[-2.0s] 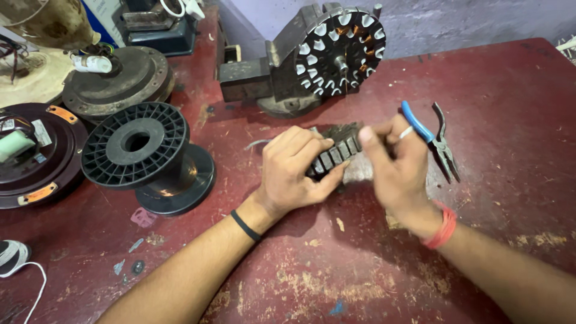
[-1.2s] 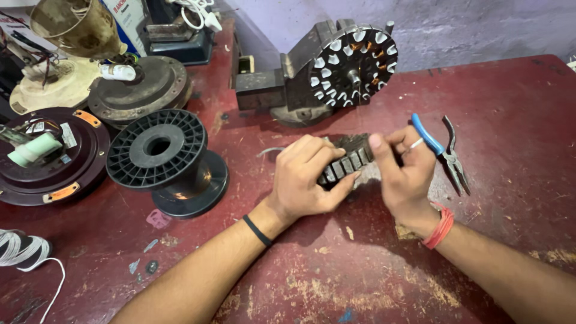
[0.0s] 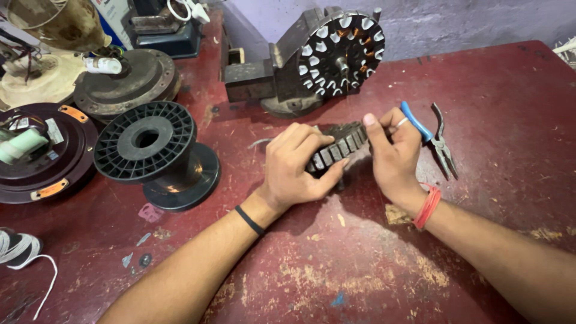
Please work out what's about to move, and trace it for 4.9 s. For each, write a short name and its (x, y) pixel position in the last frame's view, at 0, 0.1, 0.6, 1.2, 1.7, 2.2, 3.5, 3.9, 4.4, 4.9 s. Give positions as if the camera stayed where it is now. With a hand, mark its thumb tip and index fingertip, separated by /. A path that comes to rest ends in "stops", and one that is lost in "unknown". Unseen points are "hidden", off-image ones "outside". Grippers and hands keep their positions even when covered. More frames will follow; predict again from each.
dark brown sandpaper strip: (387, 135) (382, 148) (384, 145) (385, 142) (387, 138) (388, 136) (383, 144) (385, 135) (386, 133) (385, 140)

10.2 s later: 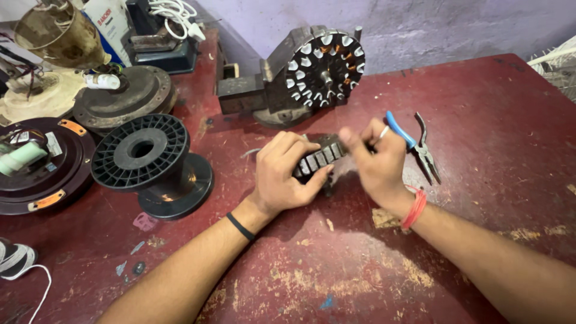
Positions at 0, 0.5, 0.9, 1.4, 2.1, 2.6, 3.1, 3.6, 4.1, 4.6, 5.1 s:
dark brown sandpaper strip: (370, 148) (365, 156) (375, 135) (375, 134) (351, 154) (359, 152) (366, 151) (374, 150) (357, 159) (367, 145) (347, 172)
right hand: (345, 132)/(364, 153) (345, 131)/(362, 150) (352, 123)/(367, 145) (353, 130)/(361, 130) (328, 166)/(327, 159) (335, 155)/(332, 149) (331, 157)/(329, 154) (349, 141)/(348, 135) (329, 156)/(344, 149) (330, 145)/(339, 144) (320, 155)/(333, 154)

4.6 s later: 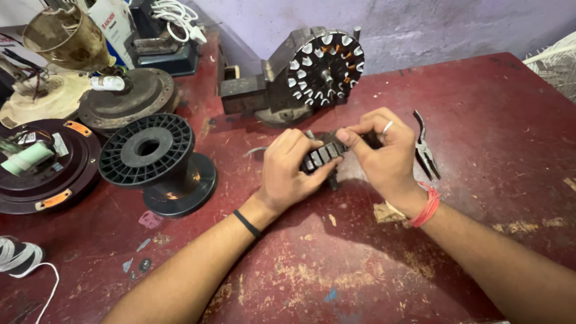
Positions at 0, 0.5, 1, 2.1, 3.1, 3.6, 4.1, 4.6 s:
dark brown sandpaper strip: (369, 140) (351, 167) (356, 155) (364, 147) (361, 164) (364, 156) (368, 140) (362, 157)
right hand: (333, 141)/(342, 140) (323, 150)/(336, 150) (326, 148)/(334, 146) (326, 142)/(335, 137) (332, 144)/(341, 148) (333, 139)/(339, 144) (342, 131)/(348, 137) (337, 138)/(341, 143)

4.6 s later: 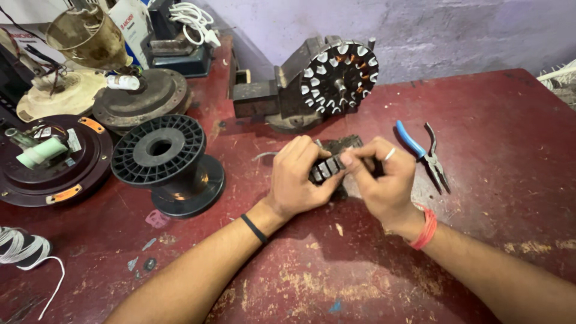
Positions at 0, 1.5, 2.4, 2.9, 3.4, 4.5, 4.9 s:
dark brown sandpaper strip: (374, 167) (384, 149) (356, 190) stops
yellow-handled screwdriver: hidden hidden (563, 100) hidden hidden (467, 130) (465, 138)
left hand: (343, 170)/(325, 158) (345, 170)/(323, 159) (344, 170)/(323, 158) (339, 173)/(331, 146) (341, 172)/(334, 147) (347, 169)/(337, 148) (354, 168)/(337, 152)
right hand: (349, 146)/(353, 152) (363, 135)/(364, 141) (372, 130)/(381, 146) unknown

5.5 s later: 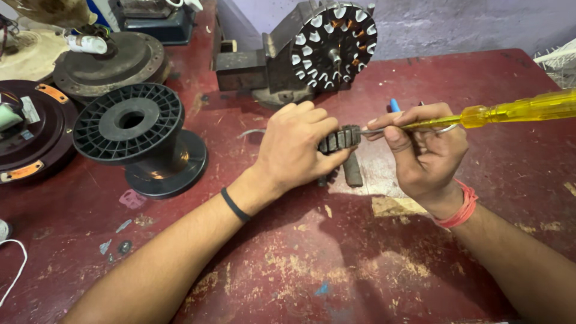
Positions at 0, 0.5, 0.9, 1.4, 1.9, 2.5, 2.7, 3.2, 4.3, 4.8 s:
yellow-handled screwdriver: (484, 115) (464, 128) (459, 129) (464, 124) (461, 96) (471, 101) (471, 98) (458, 161) (469, 162) (466, 169)
right hand: (390, 126)/(402, 116) (377, 132)/(387, 125) (373, 132)/(384, 125) (380, 129)/(391, 121) (376, 122)/(386, 111) (374, 126)/(371, 123) (372, 126)/(370, 126) (363, 138)/(363, 129) (368, 141)/(367, 132) (367, 143)/(366, 136)

